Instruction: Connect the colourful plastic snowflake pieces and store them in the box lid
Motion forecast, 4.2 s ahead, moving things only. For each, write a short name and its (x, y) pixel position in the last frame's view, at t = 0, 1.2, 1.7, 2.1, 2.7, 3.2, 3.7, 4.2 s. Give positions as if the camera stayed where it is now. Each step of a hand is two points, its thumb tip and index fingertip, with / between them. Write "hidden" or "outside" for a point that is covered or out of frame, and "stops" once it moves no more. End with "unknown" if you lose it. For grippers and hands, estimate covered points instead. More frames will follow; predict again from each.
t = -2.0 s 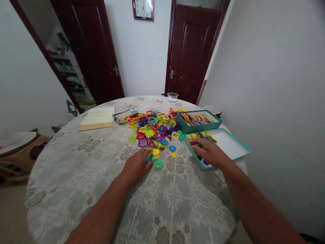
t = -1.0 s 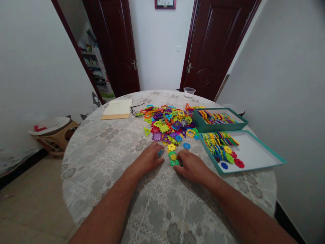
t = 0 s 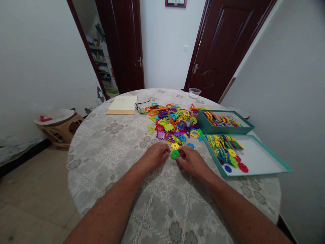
blue snowflake piece: (190, 146) hidden (190, 146) (190, 146) (189, 149) (190, 155) (178, 152) hidden
left hand: (166, 155)/(170, 154) (171, 156)/(173, 155) (170, 156)/(173, 156) (172, 156)/(173, 156) (173, 157)/(174, 157) (173, 159)/(174, 158) (173, 157)/(176, 153) (173, 156)/(175, 153)
right hand: (179, 158)/(177, 153) (187, 150)/(182, 143) (189, 148)/(189, 143) (190, 149)/(191, 146) (190, 151)/(186, 150) (190, 158)/(190, 156) (182, 158)/(177, 154) (176, 158)/(174, 154)

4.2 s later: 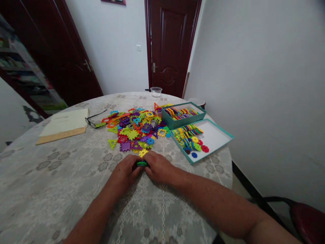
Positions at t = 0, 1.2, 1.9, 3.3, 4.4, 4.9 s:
lime open gear piece: hidden hidden hidden hidden (148, 158) (140, 158)
left hand: (142, 167)/(144, 163) (145, 167)/(145, 163) (136, 161)/(137, 158) (137, 167)/(139, 158) (148, 173)/(147, 160) (142, 169)/(138, 162)
right hand: (146, 168)/(143, 164) (148, 167)/(142, 165) (189, 134)/(188, 131) (146, 164)/(141, 158) (156, 149)/(157, 143) (154, 155)/(152, 152)

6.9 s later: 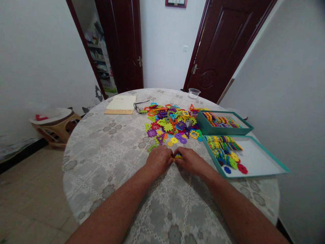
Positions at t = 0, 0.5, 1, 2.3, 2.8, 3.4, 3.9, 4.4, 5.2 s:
yellow and purple snowflake stack: (178, 157) (178, 157) (177, 157) (183, 145) (181, 149) (181, 148) (181, 148) (182, 146) (178, 151)
left hand: (172, 159)/(171, 157) (172, 160)/(171, 159) (171, 160)/(172, 158) (168, 152)/(170, 152) (168, 151)/(170, 152) (169, 151)/(171, 151) (170, 151)/(173, 147) (174, 154)/(176, 149) (174, 151)/(175, 147)
right hand: (177, 160)/(175, 158) (177, 160)/(176, 159) (177, 160)/(176, 159) (177, 148)/(176, 145) (176, 151)/(175, 148) (177, 150)/(176, 148) (176, 150)/(175, 148) (176, 147)/(175, 148) (177, 146)/(174, 146)

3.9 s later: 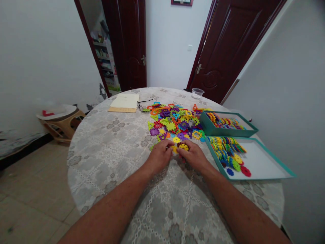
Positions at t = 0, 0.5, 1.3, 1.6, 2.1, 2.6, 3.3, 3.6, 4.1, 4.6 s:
left hand: (172, 150)/(176, 146) (177, 153)/(178, 148) (176, 150)/(178, 146) (178, 152)/(180, 148) (182, 154)/(181, 150) (175, 150)/(175, 146) (181, 151)/(180, 149) (183, 157)/(183, 153) (180, 152)/(179, 140) (174, 146)/(175, 137)
right hand: (178, 149)/(178, 147) (178, 146)/(178, 148) (180, 146)/(177, 145) (180, 145)/(177, 145) (180, 144)/(178, 146) (183, 144)/(181, 151) (177, 146)/(176, 147) (176, 149)/(174, 144) (176, 145)/(175, 142) (221, 131)/(218, 129)

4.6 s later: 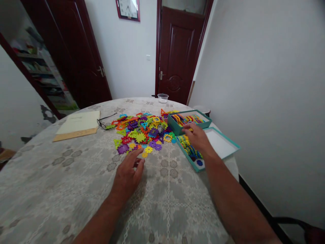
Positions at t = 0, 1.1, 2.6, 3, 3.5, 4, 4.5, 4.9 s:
purple square gear piece: (123, 149) (123, 151) (141, 159) (141, 160) (141, 160) (143, 160) (143, 166) (150, 169)
lime square gear piece: hidden hidden (140, 170) (136, 171) (133, 171) (133, 171) (140, 172) (146, 174)
lime open gear piece: (126, 167) (126, 167) hidden hidden hidden (118, 172) (127, 168) (131, 164)
left hand: (143, 161)/(144, 150) (128, 160)/(126, 151) (134, 167)/(140, 157) (133, 164)/(136, 156) (136, 177)/(129, 154) (132, 178)/(129, 161) (134, 170)/(134, 162) (131, 171)/(136, 157)
right hand: (184, 131)/(182, 129) (181, 137)/(179, 136) (164, 152)/(160, 150) (167, 128)/(164, 128) (160, 133)/(157, 133) (143, 164)/(140, 154) (141, 173)/(139, 164) (149, 176)/(144, 166)

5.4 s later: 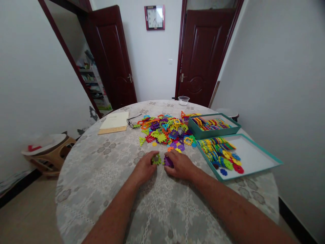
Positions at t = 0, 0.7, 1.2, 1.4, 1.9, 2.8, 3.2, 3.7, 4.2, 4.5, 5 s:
purple square gear piece: (168, 162) (164, 160) (166, 157) (167, 156) (163, 160) (208, 113) hidden hidden hidden hidden hidden
lime open gear piece: (156, 161) (158, 159) (158, 157) (159, 155) (162, 157) hidden hidden hidden hidden hidden hidden
heap of colourful gear pieces: (165, 131) (165, 131) (165, 131) (165, 131) (165, 131) (165, 131) (165, 131) (165, 131) (163, 131) (161, 133) (157, 143)
left hand: (153, 166)/(159, 153) (162, 160)/(160, 160) (162, 161)/(159, 154) (163, 160)/(161, 150) (159, 162)/(162, 153) (160, 159)/(163, 157) (161, 160)/(163, 159) (159, 159)/(162, 158) (145, 154)/(139, 146) (151, 153)/(142, 146) (153, 152)/(144, 146)
right hand: (166, 168)/(165, 156) (163, 166)/(158, 153) (165, 160)/(162, 151) (165, 158)/(163, 155) (164, 163)/(160, 157) (209, 114)/(211, 115) (203, 118)/(208, 120) (177, 121)/(181, 122) (174, 121)/(180, 123) (171, 126)/(178, 125) (161, 143)/(166, 139)

